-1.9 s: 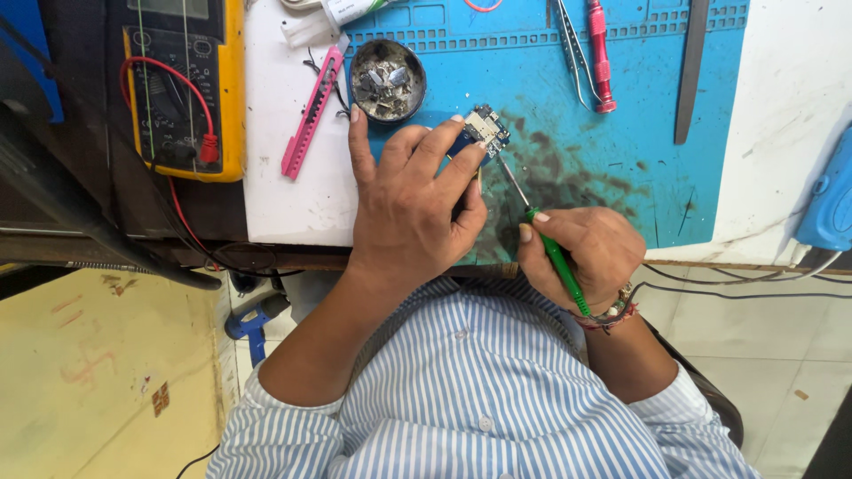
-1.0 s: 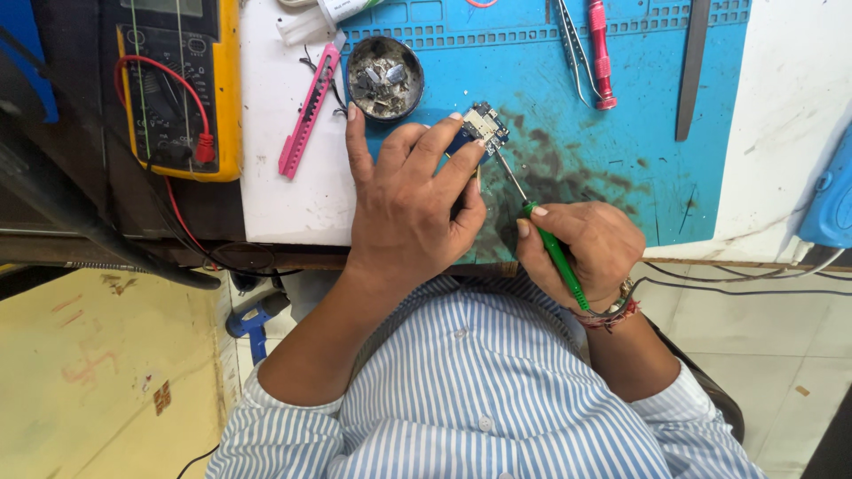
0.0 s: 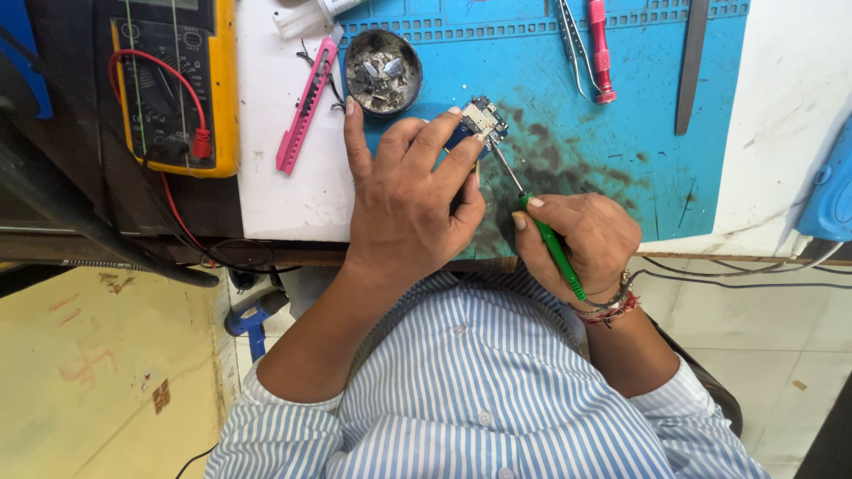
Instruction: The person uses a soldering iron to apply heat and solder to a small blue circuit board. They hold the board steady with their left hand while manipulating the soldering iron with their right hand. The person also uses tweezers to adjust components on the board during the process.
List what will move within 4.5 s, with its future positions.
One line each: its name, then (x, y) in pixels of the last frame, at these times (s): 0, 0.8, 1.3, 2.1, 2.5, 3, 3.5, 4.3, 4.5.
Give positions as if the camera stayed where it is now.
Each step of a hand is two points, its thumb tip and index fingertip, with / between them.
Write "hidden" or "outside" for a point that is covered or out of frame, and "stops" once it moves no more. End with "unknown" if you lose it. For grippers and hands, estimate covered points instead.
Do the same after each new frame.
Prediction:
green-handled soldering iron: (537, 222) (535, 225) (538, 231) (543, 232) (573, 234) hidden hidden hidden hidden
metal tweezers: (574, 37) (574, 37) (574, 37) (574, 37) (574, 37) (574, 37) (574, 37) (570, 33) (586, 22)
left hand: (475, 178)/(474, 141) (476, 178)/(475, 141) (476, 177)/(475, 142) (476, 177)/(475, 142) (477, 179)/(477, 142) (483, 182)/(481, 143) (478, 180)/(477, 142) (460, 162)/(426, 96) (438, 123)/(361, 47)
right hand: (522, 211)/(536, 205) (518, 218)/(534, 212) (523, 219)/(537, 215) (527, 220)/(539, 217) (559, 216)/(575, 210) outside (808, 110)/(818, 105) (557, 48)/(580, 22) (594, 43)/(601, 41)

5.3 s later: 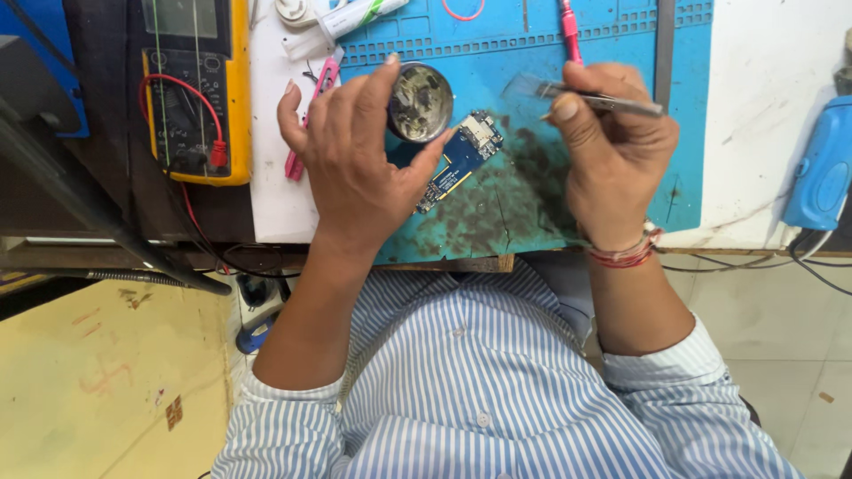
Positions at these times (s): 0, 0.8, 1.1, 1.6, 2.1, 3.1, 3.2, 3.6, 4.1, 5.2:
metal tweezers: (592, 100) (520, 130) (513, 132) (497, 139) (530, 150) (512, 171) (518, 162) (518, 154) (520, 151) (516, 178)
small round tin of metal parts: (418, 102) (434, 118) (440, 127) (433, 126) (443, 127) (446, 124) (449, 121) (447, 126) (443, 121) (455, 126)
left hand: (451, 138)/(390, 60) (437, 141)/(420, 88) (442, 149)/(430, 112) (444, 148)/(405, 121) (443, 151)/(427, 121) (428, 142)/(441, 111) (431, 137)/(440, 111) (428, 135)/(432, 115) (431, 139)/(427, 113) (433, 141)/(439, 121)
right hand: (555, 104)/(568, 76) (501, 124)/(519, 119) (497, 126)/(509, 128) (499, 132)/(502, 133) (516, 143)/(531, 143) (494, 170)/(503, 152) (503, 159)/(506, 144) (513, 141)/(507, 138) (520, 144)/(514, 137) (496, 178)/(503, 169)

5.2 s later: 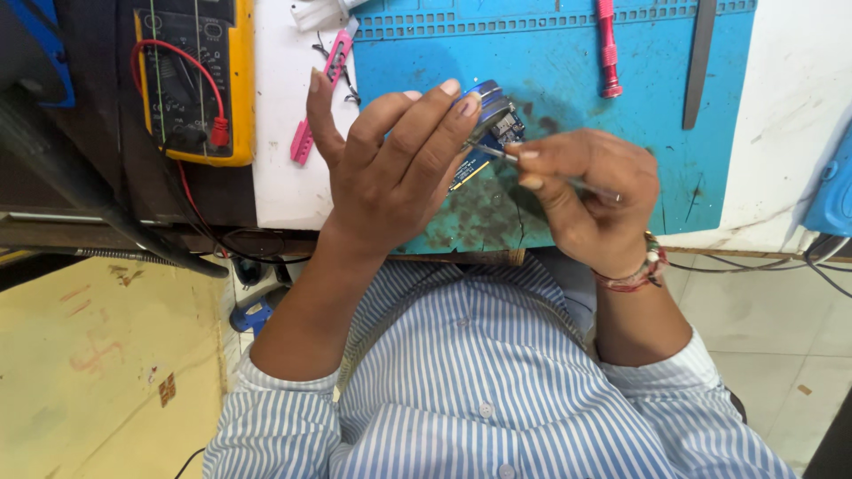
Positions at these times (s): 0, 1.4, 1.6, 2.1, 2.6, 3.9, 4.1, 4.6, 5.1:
green-handled soldering iron: hidden hidden hidden hidden hidden hidden (655, 224) (555, 225) (554, 225)
metal tweezers: (549, 172) (583, 137) (577, 160) (539, 204) (429, 144) (450, 155) stops
small round tin of metal parts: (483, 110) (409, 68) stops
left hand: (457, 125)/(470, 104) (455, 101)/(382, 20) (484, 146)/(474, 91) (519, 188)/(527, 168) (468, 144)/(449, 137) (480, 144)/(476, 129) stops
right hand: (525, 169)/(532, 160) (585, 142)/(583, 118) (550, 155)/(569, 138) (514, 200)/(547, 194) unknown

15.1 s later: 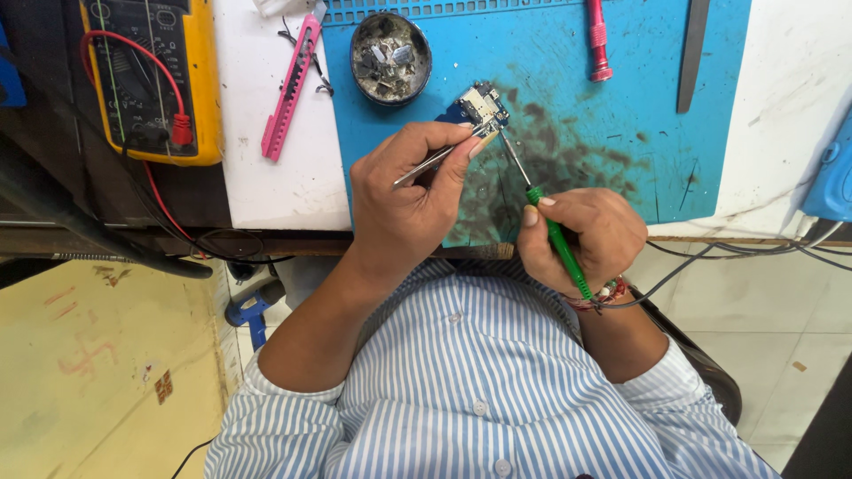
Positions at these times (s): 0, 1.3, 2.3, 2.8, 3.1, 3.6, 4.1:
metal tweezers: (441, 154) (444, 154) (443, 175) (435, 169) (424, 179) (358, 213) (344, 130)
left hand: (474, 141)/(463, 131) (477, 141)/(466, 131) (477, 164)/(465, 147) (472, 158)/(460, 142) (464, 162)/(453, 148) (391, 179)/(381, 176) (411, 166)/(395, 135)
right hand: (536, 205)/(546, 207) (534, 201)/(548, 203) (540, 220)/(556, 222) (538, 217)/(555, 218) (543, 211)/(556, 210) (541, 217)/(554, 212) (548, 209)/(563, 201)

